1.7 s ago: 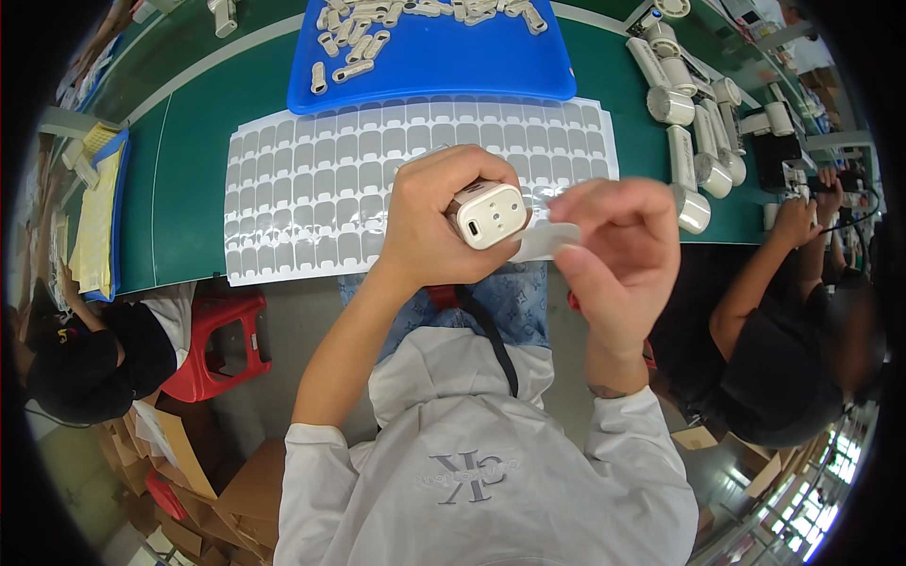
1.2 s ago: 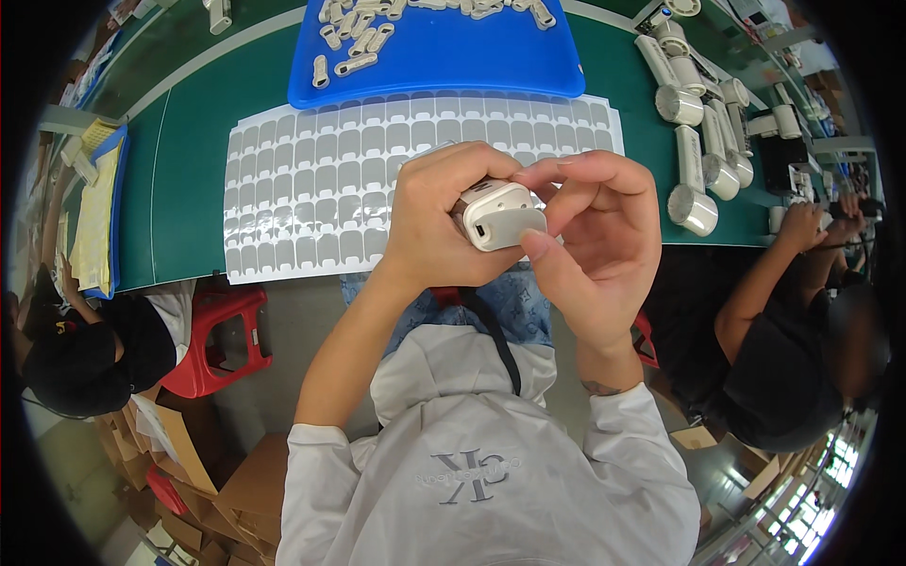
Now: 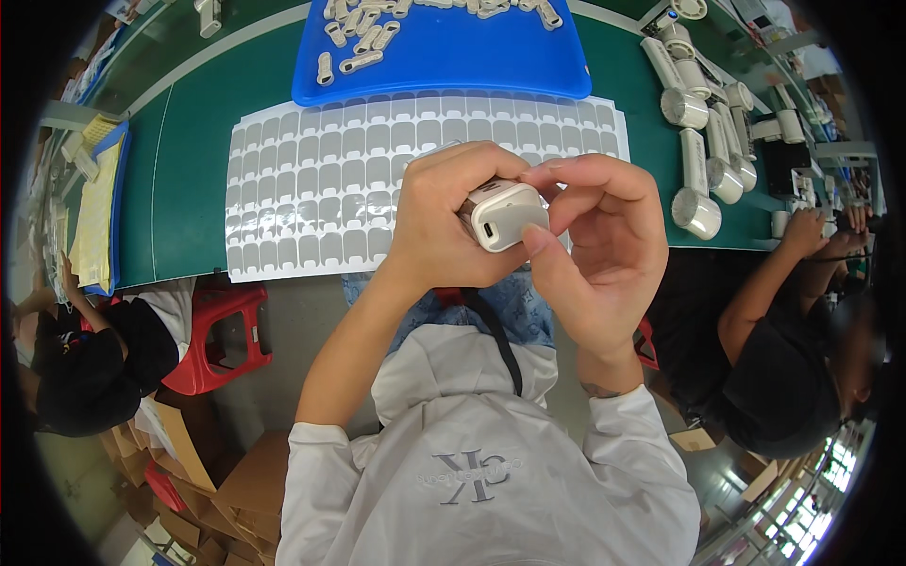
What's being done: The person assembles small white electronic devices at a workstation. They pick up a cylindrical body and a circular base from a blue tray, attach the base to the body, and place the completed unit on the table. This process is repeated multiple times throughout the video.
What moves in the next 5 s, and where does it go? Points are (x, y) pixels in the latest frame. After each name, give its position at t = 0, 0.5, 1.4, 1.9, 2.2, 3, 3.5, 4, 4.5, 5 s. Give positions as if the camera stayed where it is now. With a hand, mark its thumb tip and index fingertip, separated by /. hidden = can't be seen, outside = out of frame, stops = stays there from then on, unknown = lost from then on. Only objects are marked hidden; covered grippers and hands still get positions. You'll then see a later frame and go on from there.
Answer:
white handheld fan: (503, 214) (502, 212) (441, 210) outside outside outside stops
white handheld fan: hidden hidden (638, 70) (638, 70) (637, 70) (635, 72) (709, 92) (306, 160) (151, 187) (216, 177)
gray sticker: (514, 221) (512, 218) (450, 215) hidden hidden hidden hidden hidden hidden hidden
left hand: (535, 226)/(532, 187) (534, 227)/(530, 188) (473, 211)/(501, 180) (287, 135)/(262, 69) (247, 131)/(217, 114) (235, 122)/(218, 118) (221, 127)/(207, 130) (410, 169)/(383, 81) (238, 193)/(237, 120) (346, 181)/(290, 131)
right hand: (525, 237)/(558, 164) (521, 234)/(554, 162) (510, 219)/(456, 240) outside outside (605, 75)/(627, 51) (641, 87)/(643, 42) (365, 212)/(363, 124) (524, 17)/outside (508, 11)/(506, 3)

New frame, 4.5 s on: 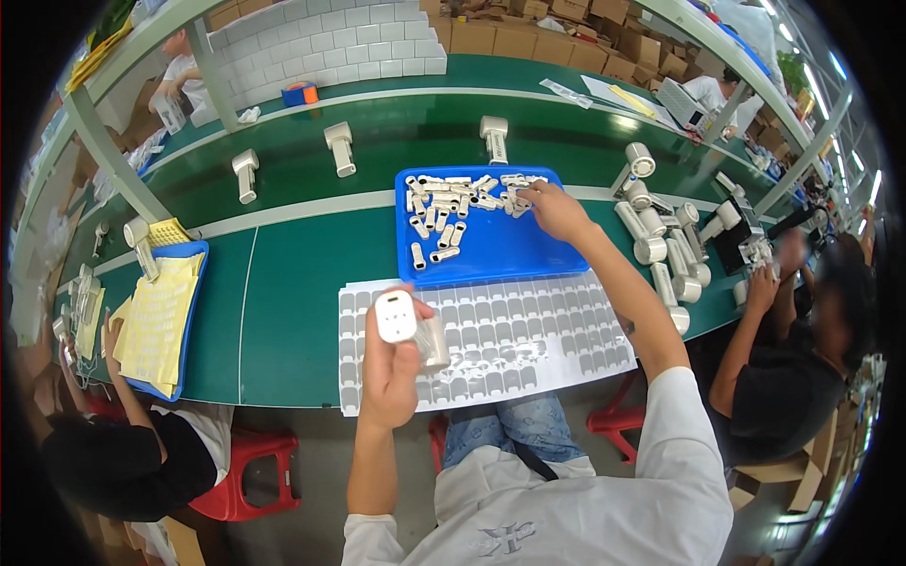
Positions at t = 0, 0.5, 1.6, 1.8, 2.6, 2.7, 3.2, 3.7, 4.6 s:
white handheld fan: (409, 328) (432, 331) (562, 312) (557, 312) (546, 314) (547, 315) (548, 315) (563, 342) (567, 337)
small white cover with black window: (521, 195) (515, 197) (567, 304) (553, 308) (547, 313) (546, 315) (544, 312) hidden hidden
left hand: (426, 344)/(399, 293) (477, 341)/(434, 307) (522, 330)/(531, 301) (529, 327)/(535, 301) (532, 330)/(538, 305) (532, 331)/(538, 306) (529, 330)/(535, 307) (545, 359)/(548, 336) (552, 350)/(551, 314)
right hand: (535, 209)/(520, 195) (524, 205)/(522, 199) (572, 313)/(566, 297) (560, 309)/(554, 296) (558, 319)/(553, 308) (558, 320)/(554, 309) (562, 319)/(554, 309) (562, 356)/(554, 322) (562, 351)/(554, 319)

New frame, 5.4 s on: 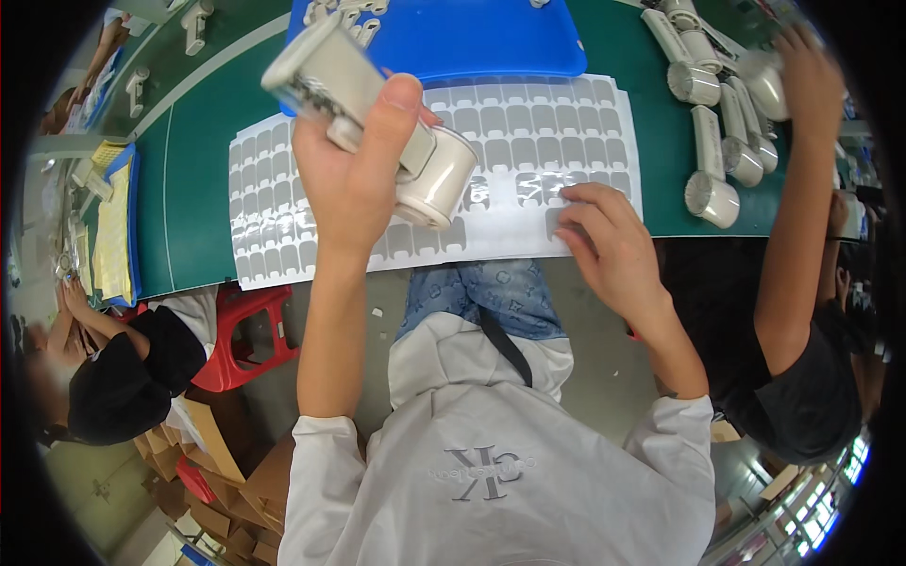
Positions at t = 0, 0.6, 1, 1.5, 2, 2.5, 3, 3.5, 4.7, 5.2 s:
white handheld fan: (371, 125) (507, 142) (521, 189) (524, 188) (524, 188) (526, 188) (509, 190) (497, 25) outside outside
white handheld fan: hidden (622, 41) (622, 41) (622, 41) (622, 41) (622, 41) (622, 41) (622, 41) (625, 36) outside
gray sticker: (558, 222) (614, 192) (552, 210) (546, 201) (544, 198) (543, 196) (556, 208) hidden hidden hidden
left hand: (396, 81)/(393, 68) (558, 163)/(544, 128) (565, 213)/(555, 171) (572, 209)/(559, 167) (573, 210)/(558, 166) (575, 209)/(559, 170) (560, 220)/(567, 115) (364, 145)/(351, 120) (366, 146)/(361, 151) (377, 142)/(369, 135)
right hand: (566, 233)/(567, 215) (619, 231)/(629, 215) (571, 219)/(619, 122) (562, 215)/(597, 123) (560, 214)/(593, 123) (556, 210)/(585, 127) (568, 181)/(529, 150) (708, 69)/(638, 35) (594, 15)/(621, 5) (591, 70)/(552, 1)

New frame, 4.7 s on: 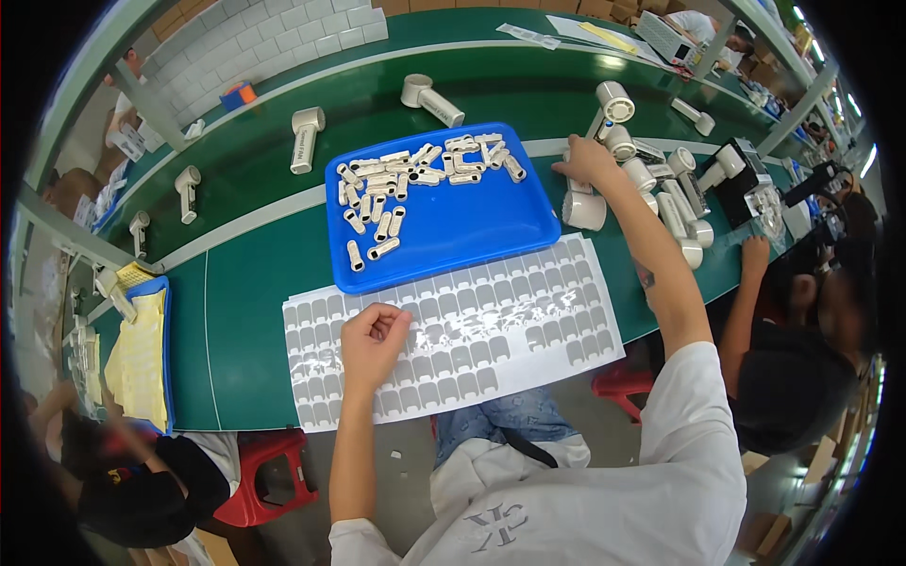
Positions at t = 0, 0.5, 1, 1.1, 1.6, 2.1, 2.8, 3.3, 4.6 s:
white handheld fan: (582, 191) (548, 258) (460, 312) (467, 307) (475, 304) (467, 311) (465, 314) (453, 298) (469, 289)
small white cover with black window: (464, 178) (464, 178) (464, 178) (464, 176) (483, 261) (483, 310) (481, 313) (477, 311) (482, 304)
left hand: (407, 315)/(402, 319) (421, 315)/(411, 307) (479, 355)/(456, 316) (479, 343)/(459, 304) (472, 330)/(471, 296) (476, 328)/(472, 300) (476, 329)/(472, 305) (474, 325)/(469, 301) (479, 321)/(471, 294)
right hand: (554, 168)/(572, 149) (574, 263)/(550, 225) (470, 196)/(457, 180) (473, 189)/(465, 175) (487, 271)/(472, 253) (503, 311)/(492, 301) (505, 316)/(498, 306) (506, 317)/(496, 306) (514, 310)/(506, 302)

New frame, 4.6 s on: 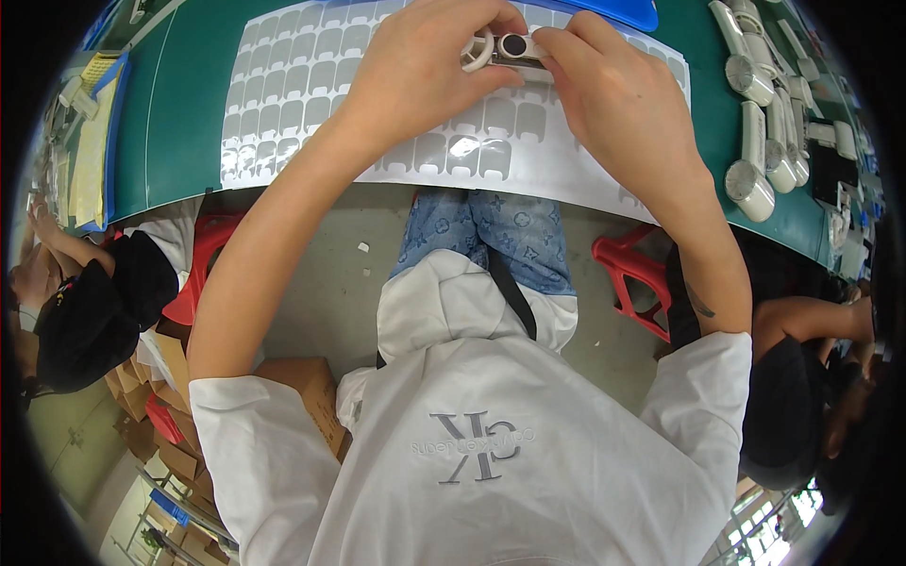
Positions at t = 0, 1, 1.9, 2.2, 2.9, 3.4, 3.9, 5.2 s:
white handheld fan: (504, 57) (548, 116) (541, 106) (543, 96) (540, 99) (547, 92) (486, 31) (456, 20)
left hand: (510, 73)/(510, 28) (531, 137)/(516, 100) (543, 129)/(524, 80) (540, 122)/(521, 74) (521, 123)/(524, 74) (519, 113)/(523, 68) (492, 65)/(467, 4) outside
right hand: (571, 73)/(563, 57) (557, 137)/(539, 77) (550, 139)/(538, 81) (550, 132)/(536, 70) (557, 129)/(540, 69) (552, 124)/(541, 65) (628, 116)/(627, 84) (630, 158)/(642, 149)

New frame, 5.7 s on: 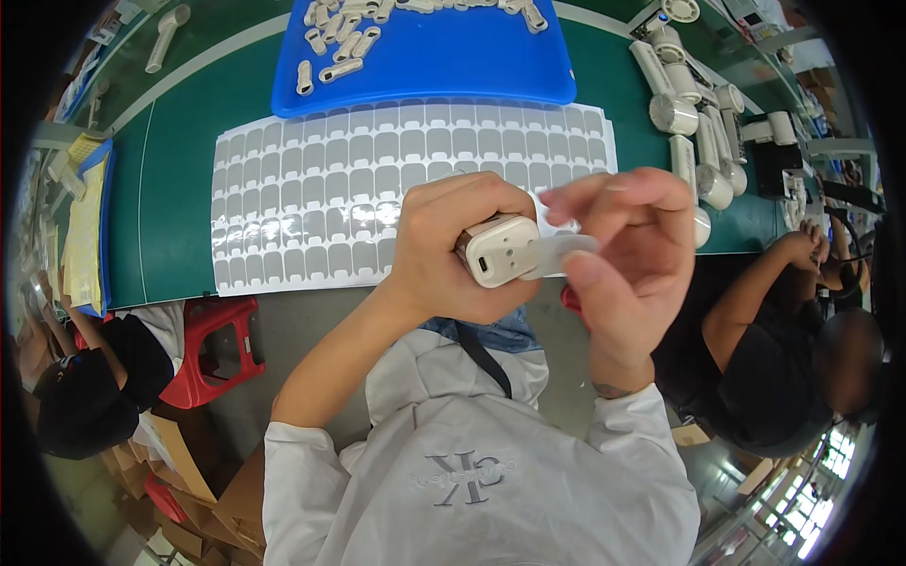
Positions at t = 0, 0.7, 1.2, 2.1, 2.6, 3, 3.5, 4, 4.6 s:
white handheld fan: (498, 249) (508, 259) (508, 257) (509, 256) (508, 255) (510, 256) (504, 253) (561, 21) outside
gray sticker: (556, 255) (523, 272) (522, 269) (522, 269) (518, 265) (515, 260) (519, 256) hidden hidden
left hand: (536, 256)/(526, 223) (546, 268)/(530, 216) (547, 268)/(529, 216) (548, 268)/(530, 216) (551, 267)/(531, 216) (546, 261)/(532, 213) (508, 270)/(520, 173) (430, 228)/(423, 179) (416, 216)/(411, 191)
right hand: (565, 265)/(623, 181) (527, 285)/(570, 196) (523, 285)/(565, 196) (525, 281)/(570, 194) (520, 278)/(567, 193) (517, 272)/(550, 200) (505, 283)/(487, 215) (594, 61)/outside outside

